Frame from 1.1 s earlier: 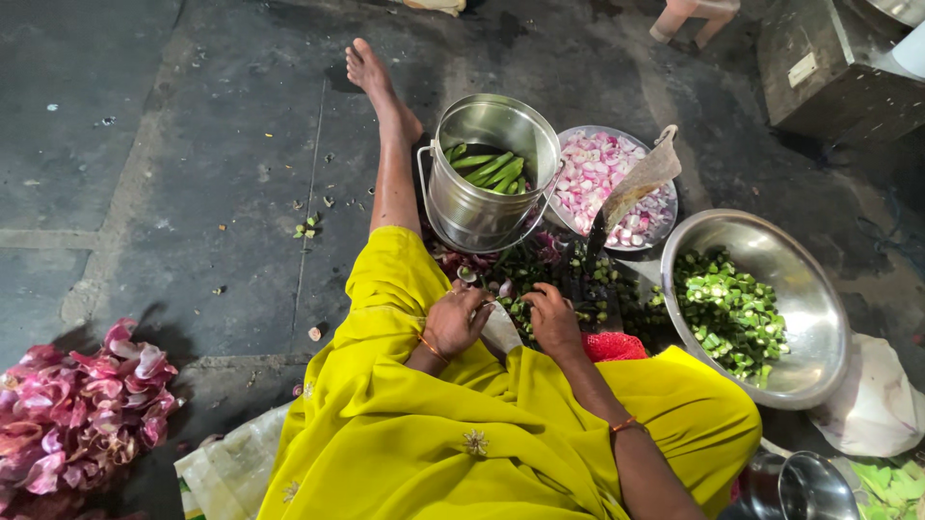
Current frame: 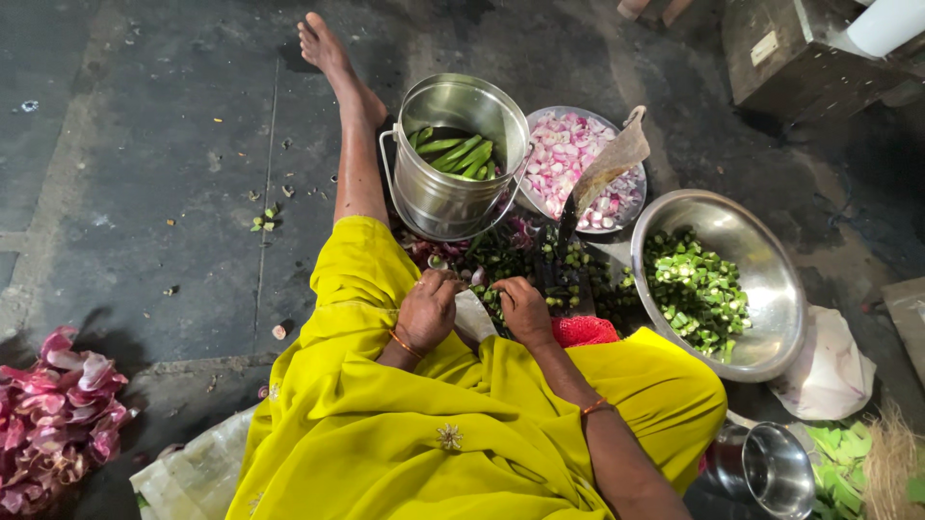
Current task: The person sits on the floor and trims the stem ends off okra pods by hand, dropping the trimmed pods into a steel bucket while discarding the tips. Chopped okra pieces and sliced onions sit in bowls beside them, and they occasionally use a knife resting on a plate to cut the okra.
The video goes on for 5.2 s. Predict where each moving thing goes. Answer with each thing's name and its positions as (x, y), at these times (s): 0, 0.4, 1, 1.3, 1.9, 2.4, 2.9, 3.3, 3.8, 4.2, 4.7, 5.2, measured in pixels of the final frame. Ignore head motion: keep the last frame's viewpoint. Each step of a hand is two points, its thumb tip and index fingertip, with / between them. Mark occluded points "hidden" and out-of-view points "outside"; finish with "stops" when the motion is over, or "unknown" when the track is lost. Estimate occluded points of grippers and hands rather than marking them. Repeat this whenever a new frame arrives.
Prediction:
left hand: (452, 297)/(461, 286) (450, 298)/(460, 290) (449, 300)/(459, 293) (448, 301)/(458, 294) (446, 301)/(456, 297) (447, 300)/(456, 298) (435, 214)/(443, 203) (452, 158)/(457, 141) (460, 190)/(449, 155) (454, 201)/(444, 165) (454, 209)/(444, 184) (450, 203)/(440, 184)
right hand: (502, 294)/(496, 286) (503, 294)/(497, 286) (501, 295)/(495, 287) (501, 294)/(494, 286) (499, 294)/(493, 286) (498, 294)/(490, 286) (510, 273)/(505, 266) (506, 278)/(499, 269) (507, 281)/(498, 274) (498, 287)/(490, 271) (490, 290)/(484, 280) (498, 288)/(487, 278)

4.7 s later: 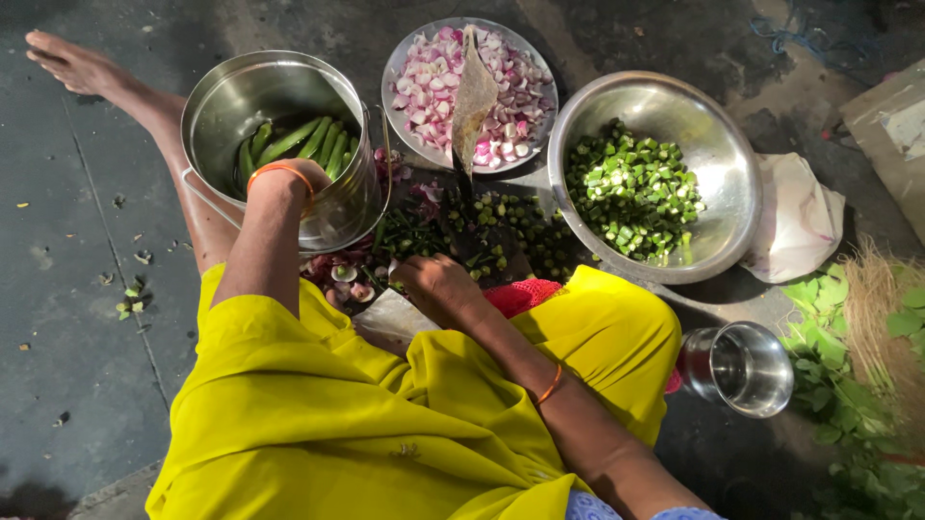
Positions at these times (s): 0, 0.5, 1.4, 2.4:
bunch of whole green okra pods: hidden (288, 145) (229, 51) (227, 122)
left hand: (345, 200)/(327, 172) (334, 198)/(318, 178) (272, 57)/(261, 58) (230, 97)/(222, 101)
right hand: (406, 287)/(395, 279) (415, 280)/(398, 275) (408, 282)/(400, 277) (377, 174)/(374, 136)

